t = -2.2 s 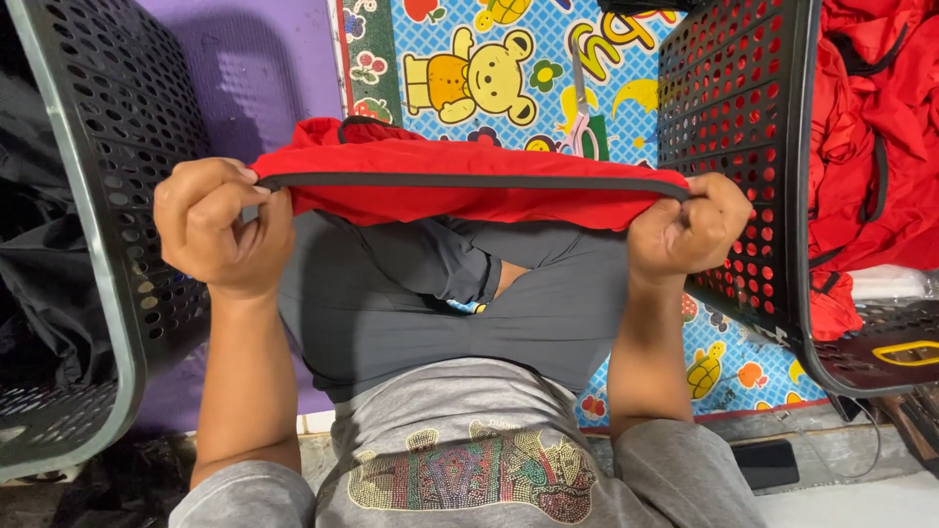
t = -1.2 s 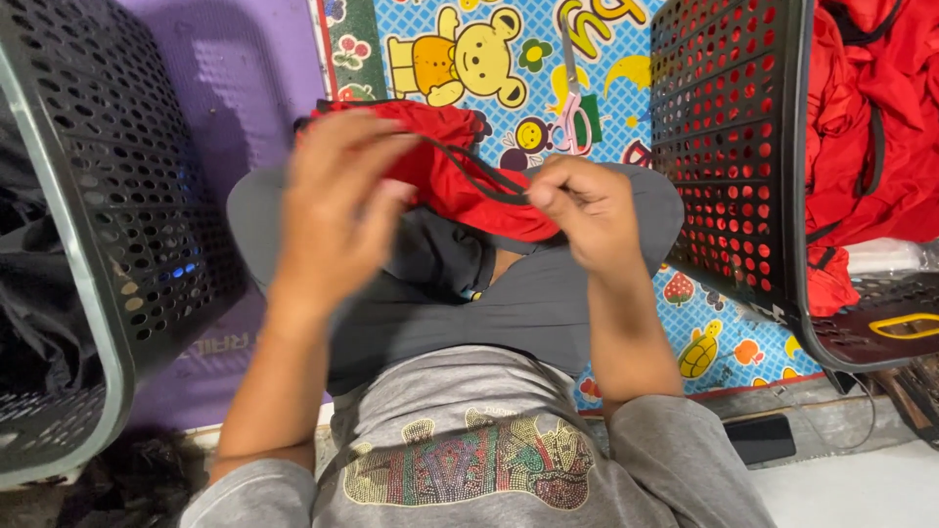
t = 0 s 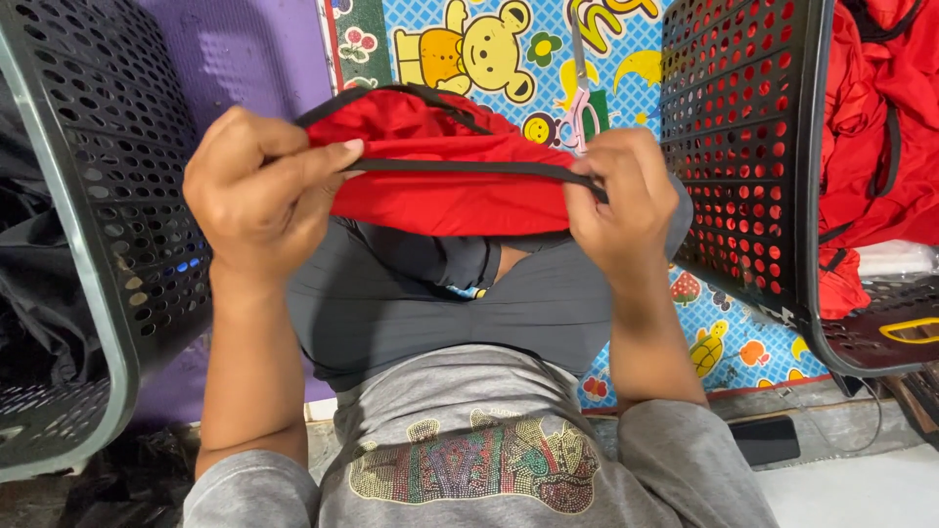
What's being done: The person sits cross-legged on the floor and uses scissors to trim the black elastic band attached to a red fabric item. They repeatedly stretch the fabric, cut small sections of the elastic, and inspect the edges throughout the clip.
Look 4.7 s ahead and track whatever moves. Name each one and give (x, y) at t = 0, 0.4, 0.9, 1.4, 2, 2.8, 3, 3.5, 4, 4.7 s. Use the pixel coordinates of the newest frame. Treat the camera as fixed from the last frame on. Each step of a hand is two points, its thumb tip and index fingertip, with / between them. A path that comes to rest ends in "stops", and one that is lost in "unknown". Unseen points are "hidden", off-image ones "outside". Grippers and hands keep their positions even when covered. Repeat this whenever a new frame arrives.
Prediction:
red fabric item with black elastic trim: (440, 164) (447, 175) (444, 183) (453, 173) (451, 144) (436, 128) (436, 127) (438, 128) (432, 133) (428, 137)
left hand: (327, 136)/(356, 146) (314, 144)/(335, 166) (301, 164)/(318, 182) (366, 187)/(344, 193) (412, 177)/(436, 177) (428, 191)/(446, 214) (427, 191)/(444, 212) (425, 188)/(442, 199) (411, 172)/(437, 180) (395, 165)/(371, 145)
right hand: (592, 158)/(582, 166) (641, 184)/(624, 215) (607, 193)/(594, 199) (555, 190)/(571, 193) (510, 218)/(517, 243) (475, 203)/(467, 194) (479, 205)/(475, 195) (477, 218)/(477, 220) (522, 229)/(515, 234) (547, 171)/(538, 178)

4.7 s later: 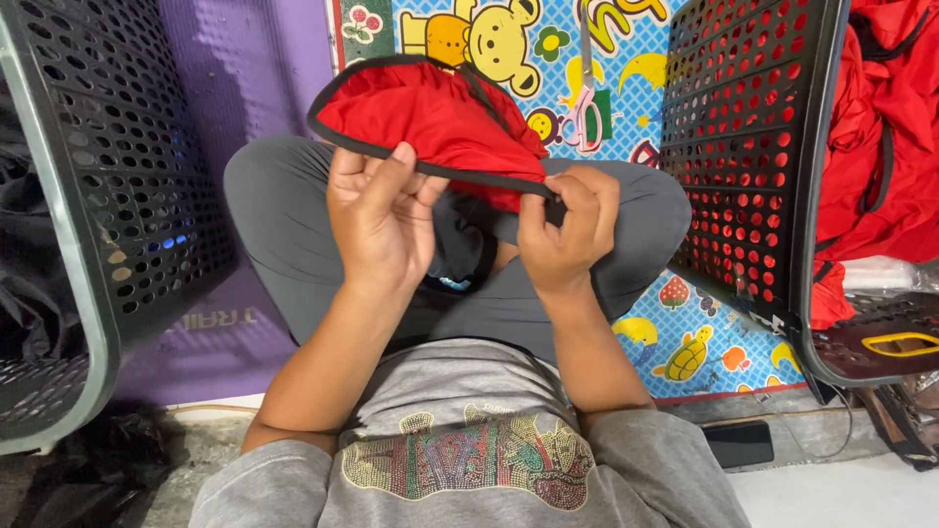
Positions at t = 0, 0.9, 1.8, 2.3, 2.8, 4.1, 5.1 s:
red fabric item with black elastic trim: (440, 129) (469, 143) (438, 186) (451, 183) (492, 194) (484, 142) (468, 154)
left hand: (404, 156)/(380, 133) (467, 188)/(481, 163) (216, 89)/(256, 139) (277, 86)/(302, 134) (496, 160)/(492, 176) (505, 195)/(496, 190) (484, 202)/(500, 181)
right hand: (559, 171)/(550, 178) (518, 210)/(525, 212) (616, 175)/(617, 192) (609, 170)/(596, 186) (530, 188)/(510, 170) (529, 177)/(518, 199) (512, 186)/(504, 163)

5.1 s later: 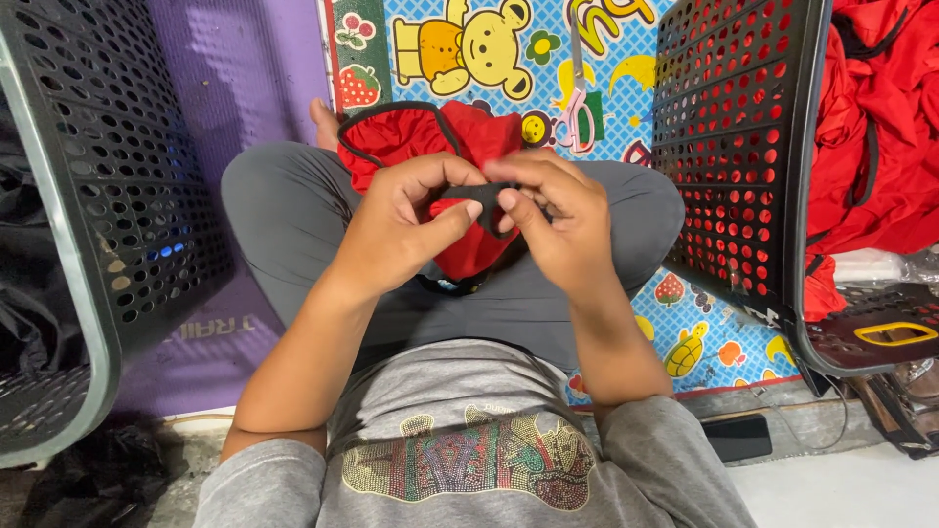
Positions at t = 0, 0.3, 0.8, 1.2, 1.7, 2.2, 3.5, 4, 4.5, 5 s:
red fabric item with black elastic trim: (458, 161) (464, 168) (455, 153) (448, 155) (460, 179) (445, 177) (392, 183) stops
pink-handled scissors: (580, 89) (580, 89) (580, 89) (580, 89) (574, 92) (576, 93) (475, 175) (462, 179) stops
left hand: (475, 208)/(490, 187) (466, 206)/(481, 195) (475, 210)/(478, 208) (466, 209)/(466, 204) (454, 182)/(461, 190) (446, 185)/(461, 185) (385, 140)/(389, 135) (374, 146)/(388, 147) (389, 149)/(394, 152) (393, 152)/(395, 150)
right hand: (502, 191)/(494, 169) (512, 192)/(503, 198) (491, 191)/(485, 200) (482, 180)/(489, 190) (571, 118)/(576, 123) (560, 141)/(574, 127) (483, 246)/(493, 207) (479, 235)/(494, 207) (484, 225)/(503, 215) (491, 213)/(489, 202)

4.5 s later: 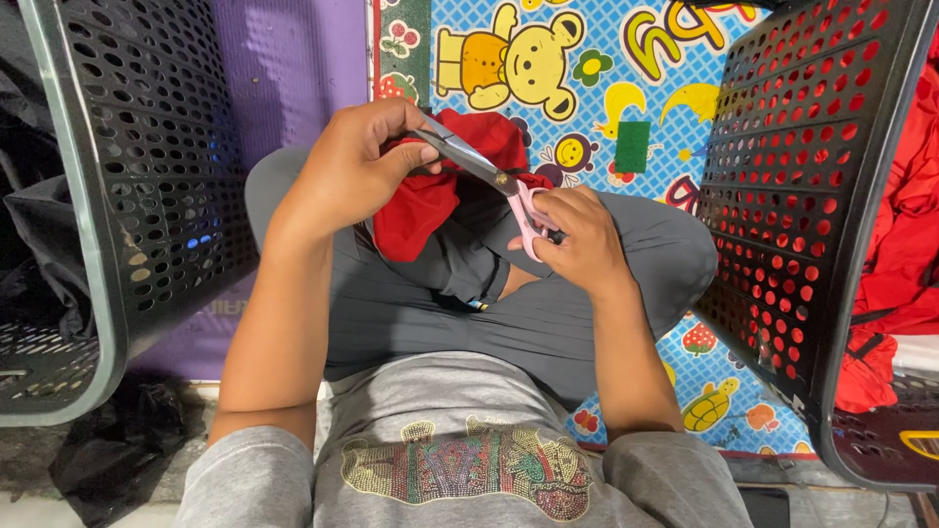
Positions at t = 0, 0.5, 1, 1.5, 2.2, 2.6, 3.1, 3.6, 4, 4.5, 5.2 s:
red fabric item with black elastic trim: (434, 185) (436, 188) (437, 188) (437, 189) (437, 190) (436, 190) (440, 193) (444, 187) (444, 188) (429, 211) (447, 196)
pink-handled scissors: (506, 183) (509, 184) (512, 188) (510, 188) (508, 191) (509, 189) (509, 192) (553, 169) (591, 119) (601, 90) (558, 117)
left hand: (431, 149)/(435, 153) (434, 153)/(436, 151) (435, 157)/(437, 152) (433, 159)/(431, 154) (433, 161)/(437, 156) (432, 165)/(429, 158) (439, 156)/(446, 151) (437, 153)/(445, 153) (431, 155)/(437, 155) (434, 178)/(440, 177) (433, 176)/(434, 176)
right hand: (523, 234)/(544, 227) (532, 223)/(531, 213) (519, 236)/(535, 219) (534, 227)/(532, 213) (528, 234)/(533, 218) (538, 225)/(533, 218) (534, 236)/(536, 219) (559, 211)/(559, 203) (586, 164)/(601, 153) (604, 128)/(609, 121) (536, 86)/(531, 78)

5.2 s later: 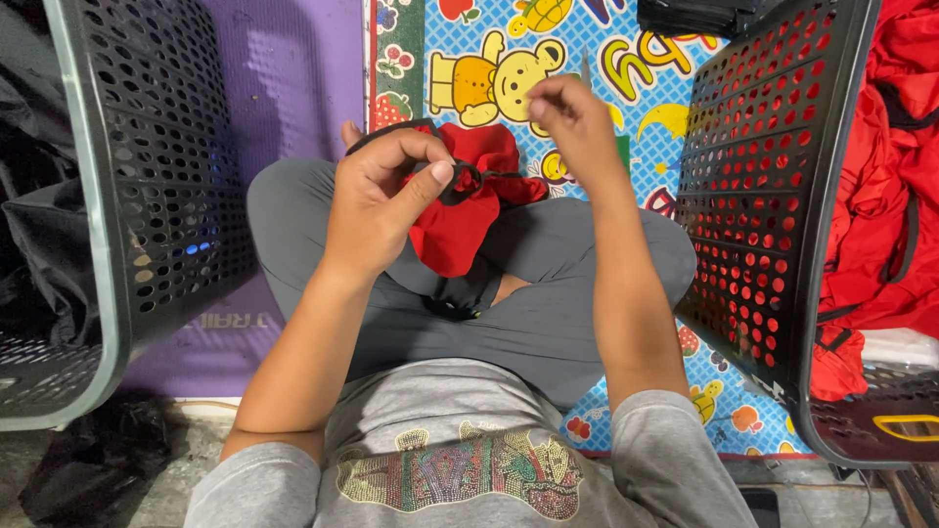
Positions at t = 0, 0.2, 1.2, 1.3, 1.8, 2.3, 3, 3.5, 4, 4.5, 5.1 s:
red fabric item with black elastic trim: (462, 191) (453, 187) (441, 174) (441, 178) (436, 171) (432, 169) (430, 168) (430, 171) (428, 165) stops
left hand: (450, 172)/(450, 173) (465, 182)/(466, 178) (407, 182)/(407, 209) (403, 175)/(410, 200) (431, 182)/(430, 210) (438, 186)/(430, 220) (437, 191)/(427, 224) (424, 180)/(429, 208) (424, 180)/(433, 199) (441, 190)/(444, 199) (448, 191)/(444, 174)
right hand: (532, 101)/(528, 95) (480, 179)/(481, 167) (505, 186)/(503, 178) (489, 190)/(491, 172) (472, 194)/(475, 201) (460, 196)/(463, 193) (454, 197)/(462, 196) (453, 194)/(458, 194) (451, 185)/(454, 187) (462, 185)/(464, 192) (464, 178)/(466, 180)

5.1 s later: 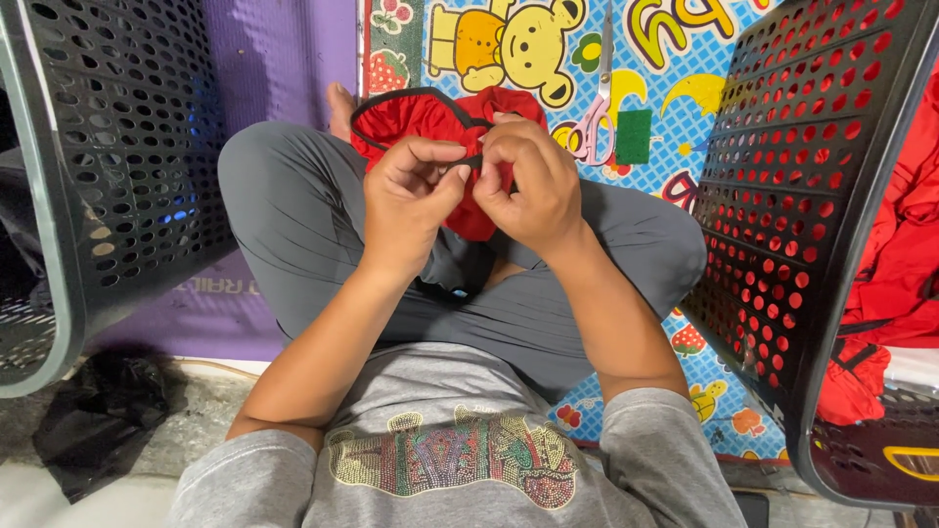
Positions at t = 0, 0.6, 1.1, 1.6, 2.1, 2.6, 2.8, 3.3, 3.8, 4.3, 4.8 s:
red fabric item with black elastic trim: (448, 135) (480, 166) (434, 135) (404, 77) (410, 93) (414, 90) (415, 93) (420, 101) (424, 105) (429, 93) (438, 88)
pink-handled scissors: (605, 91) (615, 83) (622, 73) (568, 131) (535, 198) (533, 194) (538, 195) (542, 193) (535, 211) stops
left hand: (467, 167)/(464, 149) (421, 138)/(410, 117) (395, 144)/(379, 76) (393, 128)/(363, 80) (403, 133)/(374, 89) (410, 139)/(383, 99) (411, 139)/(384, 99) (407, 137)/(386, 99) (407, 132)/(390, 87) (421, 140)/(398, 99) (419, 137)/(407, 110)
right hand: (486, 155)/(488, 157) (602, 122)/(617, 110) (615, 118)/(633, 102) (555, 202)/(598, 166) (543, 254)/(582, 225) (545, 253)/(579, 228) (547, 254)/(584, 227) (569, 248)/(591, 227) (548, 264)/(581, 239) (549, 269)/(572, 245) (539, 271)/(575, 247)

